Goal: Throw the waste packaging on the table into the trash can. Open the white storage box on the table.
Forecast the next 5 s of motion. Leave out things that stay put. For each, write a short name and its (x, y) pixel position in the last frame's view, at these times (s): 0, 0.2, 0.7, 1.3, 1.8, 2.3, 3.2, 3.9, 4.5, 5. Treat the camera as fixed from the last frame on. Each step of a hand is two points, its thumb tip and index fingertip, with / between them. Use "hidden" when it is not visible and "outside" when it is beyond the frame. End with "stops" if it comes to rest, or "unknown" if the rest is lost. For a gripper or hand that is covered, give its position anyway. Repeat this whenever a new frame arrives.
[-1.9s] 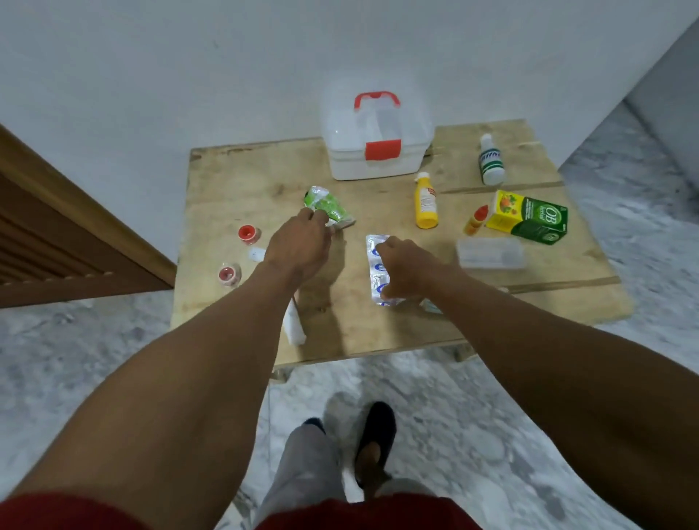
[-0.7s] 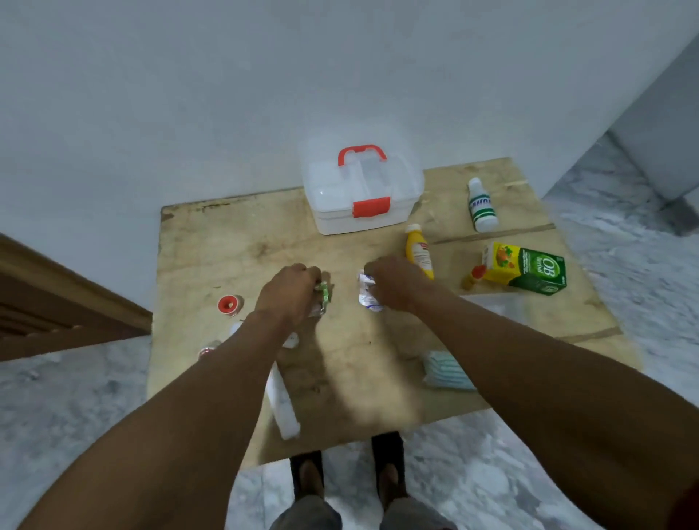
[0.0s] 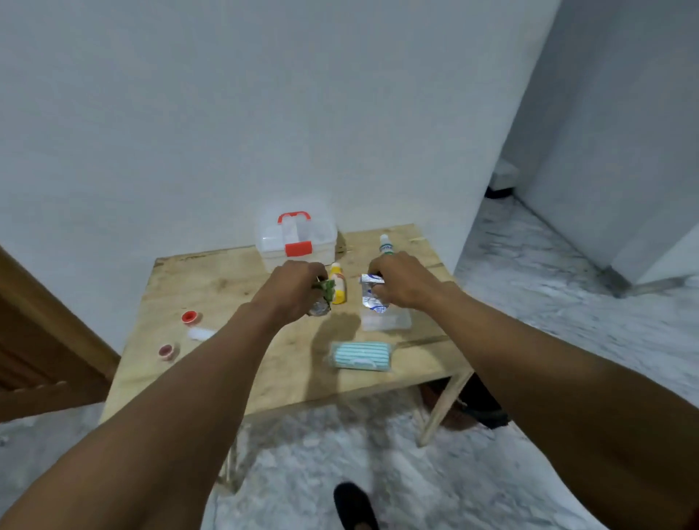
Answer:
green foil wrapper: (323, 295) (383, 309) (527, 309) (498, 344) (462, 386) (452, 392) (452, 392) hidden hidden hidden
silver and blue pill strip: (372, 293) (439, 307) (588, 311) (529, 334) (478, 382) (463, 401) (463, 401) hidden hidden hidden
left hand: (316, 289)/(323, 279) (382, 302)/(389, 291) (550, 301)/(545, 294) (506, 325)/(510, 324) (466, 366)/(468, 367) (465, 395)/(462, 385) (590, 195)/(571, 185) (479, 393)/(436, 372) (292, 389)/(271, 381) (253, 335)/(243, 327)
right hand: (376, 286)/(374, 281) (446, 303)/(445, 297) (611, 305)/(605, 299) (548, 319)/(540, 315) (495, 364)/(487, 362) (489, 378)/(479, 373) (611, 189)/(603, 176) (533, 347)/(516, 311) (346, 354)/(351, 325) (297, 321)/(308, 305)

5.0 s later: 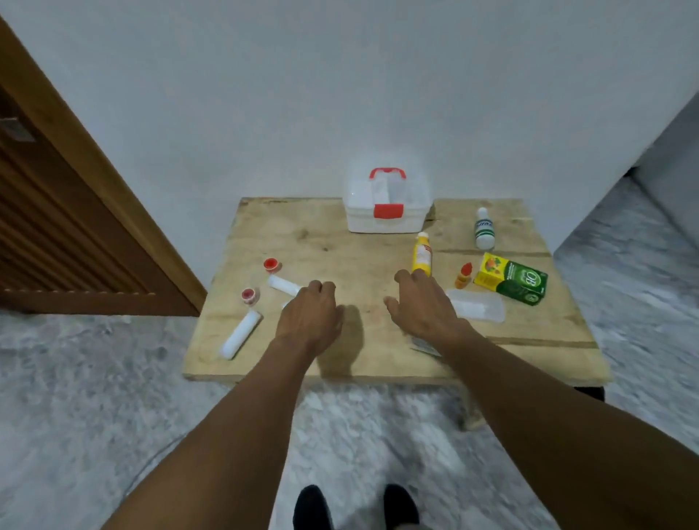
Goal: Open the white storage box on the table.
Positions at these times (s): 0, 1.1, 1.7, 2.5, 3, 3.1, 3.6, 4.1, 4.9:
white storage box with red latch: (387, 200) (387, 207) (386, 209) (384, 212) (381, 213) (384, 211) (386, 208) (382, 217) (384, 217)
left hand: (340, 302)/(329, 291) (357, 180)/(344, 179) (354, 184)/(344, 180) (354, 195)/(356, 185) (368, 212)/(355, 194) (368, 213)/(352, 194) (361, 219)/(344, 193) (352, 228)/(341, 199) (370, 229)/(338, 197)
right hand: (387, 296)/(400, 280) (387, 204)/(388, 218) (392, 198)/(425, 190) (394, 209)/(402, 204) (396, 178)/(404, 177) (398, 165)/(406, 164) (418, 135)/(413, 123) (411, 145)/(408, 124) (428, 234)/(440, 223)

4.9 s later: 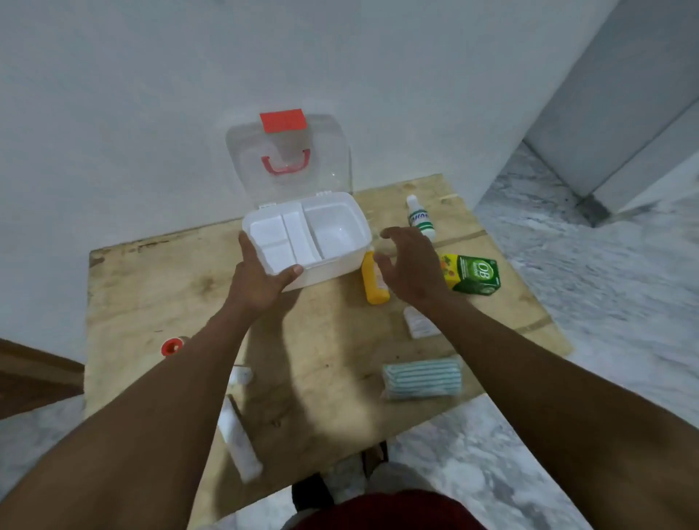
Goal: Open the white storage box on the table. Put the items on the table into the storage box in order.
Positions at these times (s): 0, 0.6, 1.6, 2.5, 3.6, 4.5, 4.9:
green and yellow medicine carton: (471, 273) (454, 274) (432, 223) (317, 232) stops
pack of teal face masks: (422, 378) (422, 378) (422, 378) (422, 378) (422, 378) (405, 366) (360, 241)
left hand: (300, 265)/(242, 229) (303, 265)/(246, 232) (309, 270)/(248, 234) (309, 262)/(262, 217) (305, 270)/(257, 225) (307, 272)/(256, 235) (311, 276)/(263, 232)
right hand: (375, 257)/(383, 237) (456, 294)/(462, 268) (436, 242)/(447, 209) (320, 240)/(321, 213) (384, 231)/(383, 220) (416, 387)/(409, 359) (365, 260)/(359, 227)

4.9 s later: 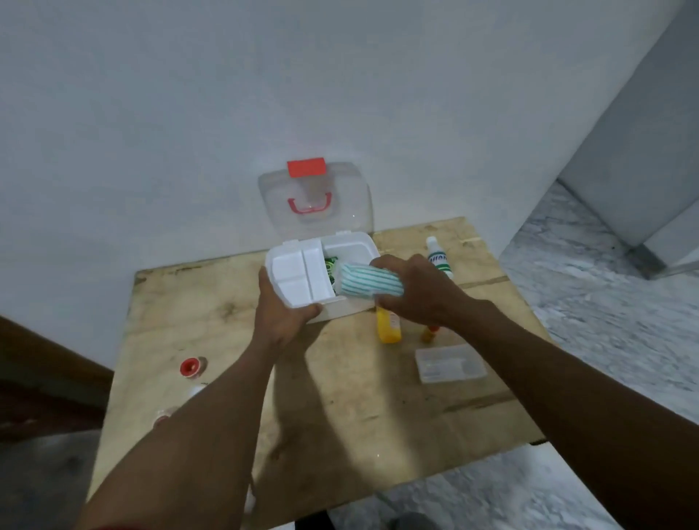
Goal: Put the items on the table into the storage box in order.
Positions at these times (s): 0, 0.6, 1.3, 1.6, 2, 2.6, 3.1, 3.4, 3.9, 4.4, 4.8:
pack of teal face masks: (370, 281) (344, 285) (340, 290) stops
clear plastic case: (450, 364) (450, 364) (450, 364) (450, 364) (450, 364) (450, 364) (450, 364) (438, 371) (394, 276) (342, 259) (331, 264)
left hand: (322, 311)/(282, 266) (324, 304)/(285, 259) (332, 299)/(289, 264) (324, 302)/(286, 260) (323, 304)/(281, 263) (325, 302)/(283, 262) (322, 306)/(286, 269) (320, 304)/(279, 271) (322, 303)/(278, 269) (327, 297)/(286, 260) (325, 295)/(285, 262)
right hand: (373, 299)/(370, 267) (355, 284)/(351, 269) (335, 289)/(339, 286) (341, 280)/(341, 281) (377, 273)/(374, 270) (442, 275)/(442, 272) (460, 367)/(455, 332) (453, 396)/(463, 367) (415, 307)/(425, 286) (359, 267)/(355, 252) (326, 273)/(325, 249)

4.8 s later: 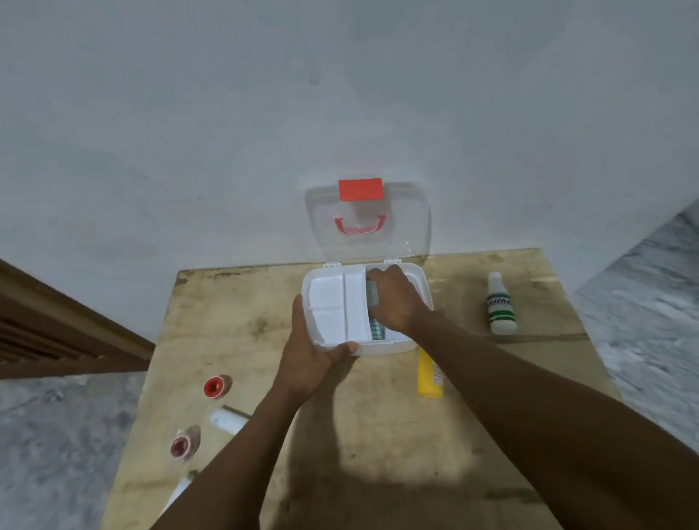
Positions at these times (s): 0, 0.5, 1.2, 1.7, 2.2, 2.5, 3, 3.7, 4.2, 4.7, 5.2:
white bottle with green label: (500, 305) (500, 305) (502, 306) (504, 306) (463, 272) (415, 287) (401, 290) stops
left hand: (361, 343)/(321, 293) (361, 347)/(318, 296) (371, 339)/(326, 291) (375, 339)/(329, 288) (365, 345)/(323, 292) (363, 341)/(319, 290) stops
right hand: (366, 305)/(368, 275) (375, 305)/(380, 272) (489, 300)/(494, 284) (496, 307)/(504, 276) (449, 278)/(476, 234) (406, 301)/(420, 254) (400, 295)/(403, 263) (402, 298)/(407, 268) (415, 286)/(422, 269) (433, 357)/(448, 334) (414, 368)/(432, 337)

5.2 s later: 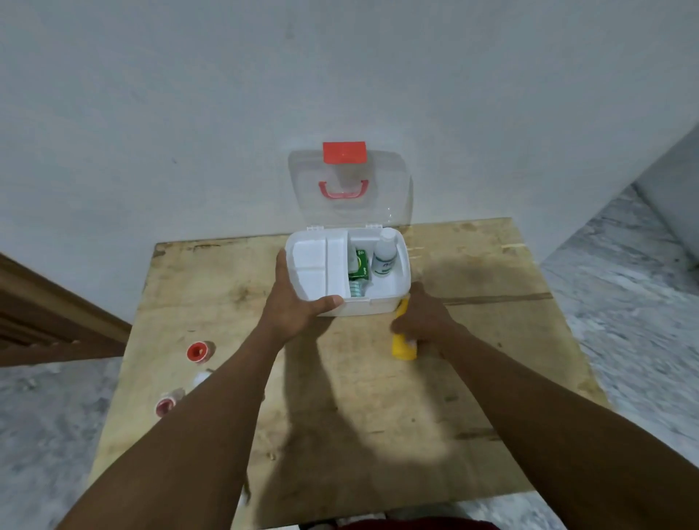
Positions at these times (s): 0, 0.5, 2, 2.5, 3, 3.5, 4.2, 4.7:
yellow bottle with white cap: (404, 329) (384, 323) (388, 272) (390, 264) stops
small orange bottle with red cap: (451, 348) (451, 348) (451, 348) (454, 345) (428, 272) (370, 276) (361, 283) (366, 279)
right hand: (392, 327)/(409, 298) (369, 327)/(388, 281) (395, 279)/(417, 251) (450, 350)/(460, 330) (428, 270)/(439, 257) (367, 268)/(372, 263) (369, 268)/(365, 271) (370, 268)/(374, 269)

